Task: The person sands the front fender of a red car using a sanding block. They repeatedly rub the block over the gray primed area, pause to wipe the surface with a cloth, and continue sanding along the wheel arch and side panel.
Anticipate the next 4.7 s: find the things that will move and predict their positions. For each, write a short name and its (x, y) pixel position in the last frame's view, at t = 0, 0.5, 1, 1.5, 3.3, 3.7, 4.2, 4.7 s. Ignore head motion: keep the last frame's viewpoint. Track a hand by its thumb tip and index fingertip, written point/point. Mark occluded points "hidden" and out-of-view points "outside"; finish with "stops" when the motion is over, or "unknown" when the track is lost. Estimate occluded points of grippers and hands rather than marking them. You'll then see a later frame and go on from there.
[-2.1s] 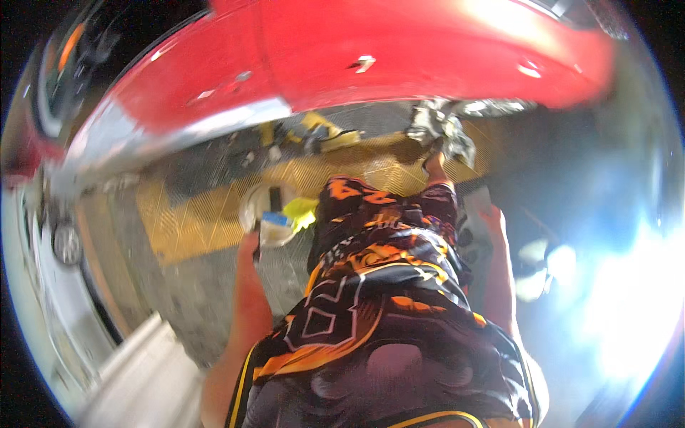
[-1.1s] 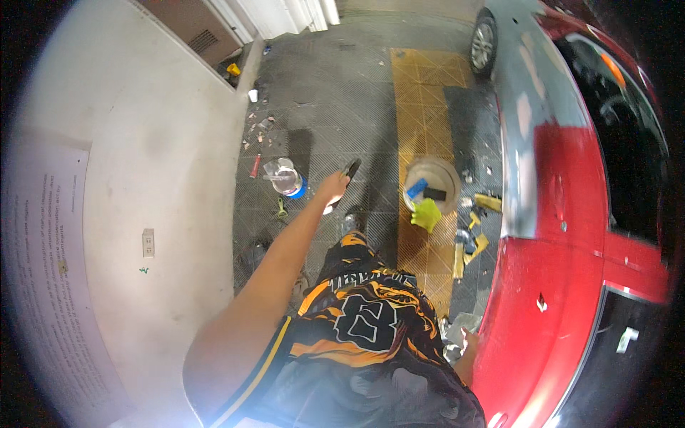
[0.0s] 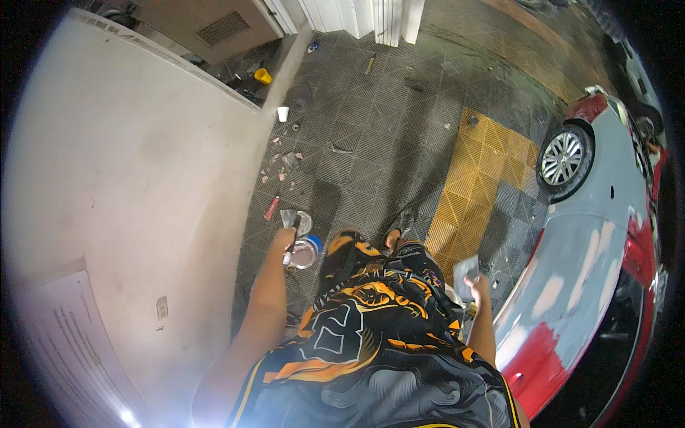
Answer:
flat metal putty spreader: (294, 230) (286, 136) (284, 100) (283, 75) hidden (443, 107) (515, 150) (581, 209)
flat metal putty spreader: (466, 275) (487, 229) (425, 201) (401, 186) (368, 233) (430, 234) (529, 228) (565, 246)
scraper with yellow and black handle: (288, 254) (278, 159) (279, 59) (276, 62) hidden hidden hidden hidden
left hand: (293, 224)/(294, 236) (284, 134)/(279, 142) (284, 63)/(272, 63) (281, 67)/(266, 70) (402, 86)/(405, 87) (436, 80)/(438, 81) (561, 154)/(555, 156) (582, 200)/(579, 199)
right hand: (463, 277)/(468, 274) (480, 235)/(486, 232) (421, 198)/(428, 201) (397, 183)/(405, 190) (365, 232)/(361, 248) (427, 232)/(420, 249) (528, 229)/(519, 236) (564, 249)/(557, 252)

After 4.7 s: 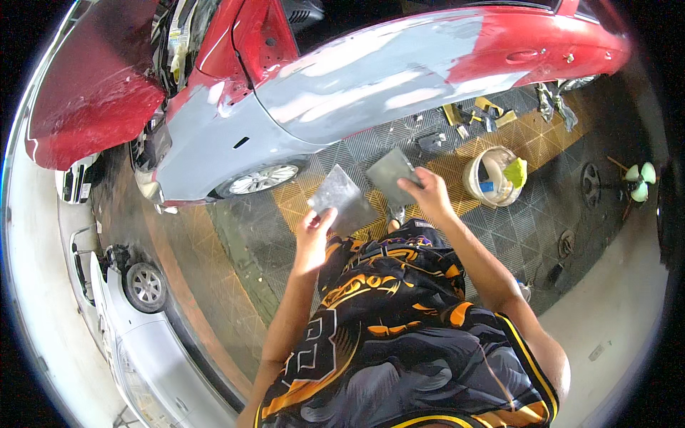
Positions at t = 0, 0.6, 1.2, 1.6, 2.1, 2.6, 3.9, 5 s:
flat metal putty spreader: (337, 196) (310, 183) (366, 184) (382, 178) (308, 215) (254, 253) (284, 215) (297, 192)
flat metal putty spreader: (393, 177) (379, 177) (347, 177) (362, 174) (309, 205) (260, 252) (286, 217) (300, 194)
left hand: (333, 211)/(332, 209) (303, 188)/(305, 179) (300, 210)/(307, 205) (318, 264)/(323, 267) (307, 224)/(306, 213) (259, 256)/(259, 253) (281, 214)/(285, 206) (294, 196)/(296, 191)
right hand: (401, 182)/(408, 182) (384, 173)/(385, 168) (371, 176)/(369, 169) (384, 168)/(382, 162) (316, 201)/(317, 188) (379, 243)/(393, 233) (349, 200)/(364, 184) (209, 127)/(206, 97)

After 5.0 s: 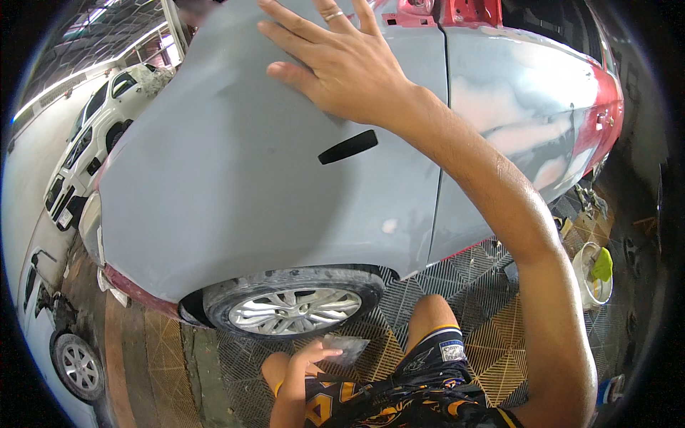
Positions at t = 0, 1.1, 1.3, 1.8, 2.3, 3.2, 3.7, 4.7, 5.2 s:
flat metal putty spreader: (344, 349) (343, 342) (341, 343) (346, 357) (368, 363) (366, 360) (362, 353) (376, 326) (373, 323)
flat metal putty spreader: (348, 351) (345, 345) (344, 346) (349, 358) (372, 363) (370, 360) (366, 353) (382, 327) (443, 303)
left hand: (340, 353)/(341, 347) (341, 346)/(345, 340) (340, 348)/(344, 342) (337, 362)/(335, 354) (368, 366)/(360, 359) (363, 366)/(356, 364) (361, 358)/(355, 354) (381, 332)/(376, 319) (374, 325)/(375, 316)
right hand: (287, 83)/(305, 40) (334, 53)/(331, 18) (376, 49)/(368, 14) (360, 263)/(342, 245) (363, 274)/(342, 251) (344, 281)/(325, 252) (346, 278)/(323, 250) (409, 300)/(408, 289) (443, 307)/(440, 307)

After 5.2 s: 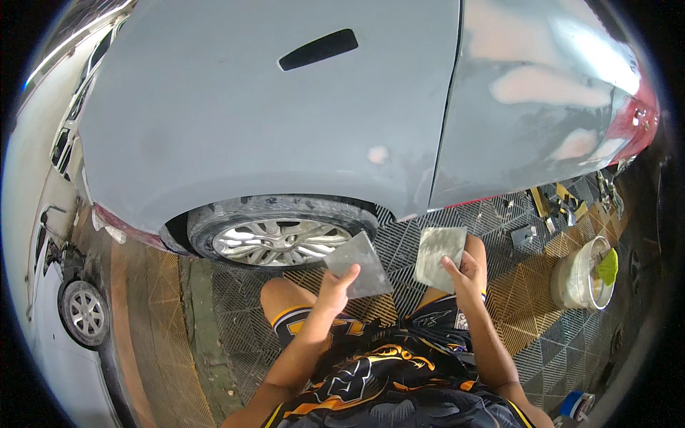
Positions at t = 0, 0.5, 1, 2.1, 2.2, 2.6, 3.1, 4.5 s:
flat metal putty spreader: (360, 266) (360, 281) (353, 287) (341, 282) (346, 282) (385, 276) (407, 295) (352, 261)
flat metal putty spreader: (440, 258) (334, 283) (328, 290) (316, 284) (321, 281) (354, 273) (327, 331) (307, 340)
left hand: (361, 269)/(364, 258) (333, 281)/(334, 269) (319, 292)/(319, 277) (310, 284)/(306, 270) (315, 280)/(312, 268) (354, 274)/(350, 257) (326, 328)/(337, 321) (308, 340)/(309, 332)
right hand: (439, 263)/(436, 262) (407, 205)/(415, 162) (145, 161)/(119, 123) (448, 272)/(474, 245) (454, 277)/(481, 257) (402, 268)/(399, 260) (401, 262)/(418, 231) (362, 228)/(386, 219)

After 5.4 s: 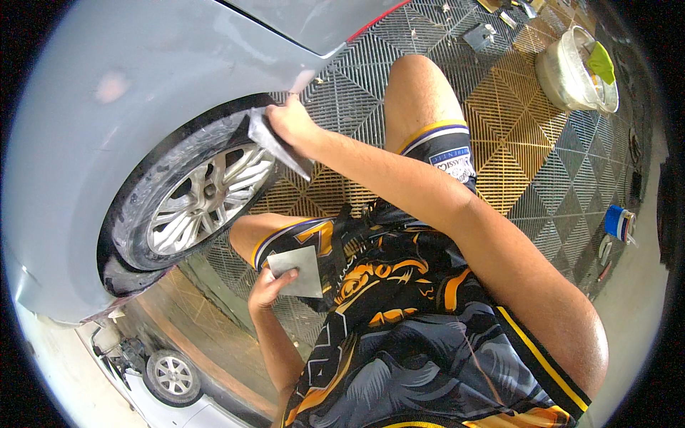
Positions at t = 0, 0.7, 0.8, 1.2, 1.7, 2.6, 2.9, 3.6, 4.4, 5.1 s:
flat metal putty spreader: (276, 146) (330, 215) (331, 224) (385, 205) (400, 239) (466, 77) (452, 77) (488, 65) (553, 154) (573, 178)
flat metal putty spreader: (296, 272) (264, 243) (262, 213) (366, 203) (369, 208) (464, 75) (449, 76) (485, 63) (549, 152) (568, 175)
left hand: (295, 273)/(293, 258) (262, 248)/(255, 229) (261, 221)/(254, 205) (366, 222)/(371, 198) (363, 213)/(379, 206) (450, 258)/(432, 258) (457, 262)/(440, 235) (392, 277)/(399, 268) (294, 142)/(292, 100) (297, 118)/(310, 83)
right hand: (271, 110)/(287, 101) (290, 172)/(285, 166) (293, 178)/(288, 171) (402, 146)/(385, 176) (409, 174)/(399, 194) (473, 52)/(463, 56) (453, 56)/(446, 61) (490, 47)/(483, 47) (553, 116)/(546, 118) (579, 136)/(570, 133)

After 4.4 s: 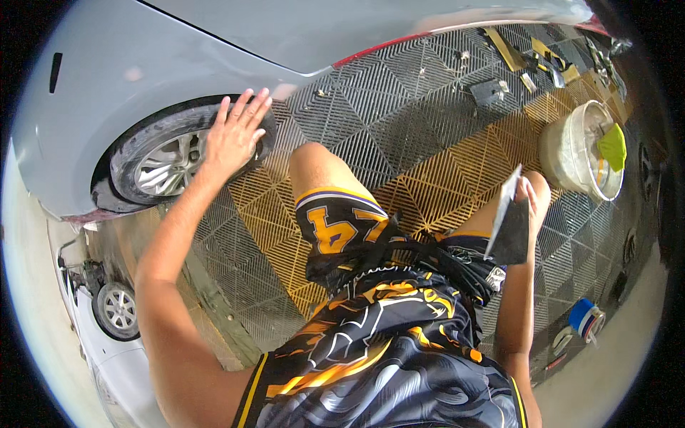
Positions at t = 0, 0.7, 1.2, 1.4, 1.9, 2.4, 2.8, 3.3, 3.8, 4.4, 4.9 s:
flat metal putty spreader: (506, 217) (524, 249) (511, 248) (518, 220) (463, 193) (454, 173) (434, 160) (451, 167) (486, 174) (499, 178) (506, 177)
flat metal putty spreader: (503, 214) (519, 246) (506, 247) (514, 217) (460, 190) (449, 174) (382, 153) (449, 162) (484, 170) (498, 175) (505, 174)
left hand: (266, 133)/(271, 99) (286, 115)/(304, 89) (300, 246)/(298, 241) (331, 263)/(334, 259) (284, 213)/(276, 204) (443, 202)/(436, 188) (379, 148)/(379, 143) (440, 192)/(458, 165) (468, 171)/(480, 149) (479, 216)/(502, 195) (501, 199)/(517, 185)
right hand: (519, 178)/(511, 179) (547, 209)/(536, 203) (531, 191)/(520, 197) (531, 177)/(519, 176) (488, 163)/(479, 167) (486, 134)/(463, 141) (448, 148)/(452, 146) (473, 162)/(446, 134) (511, 168)/(479, 130) (535, 177)/(488, 144) (504, 162)/(482, 144)

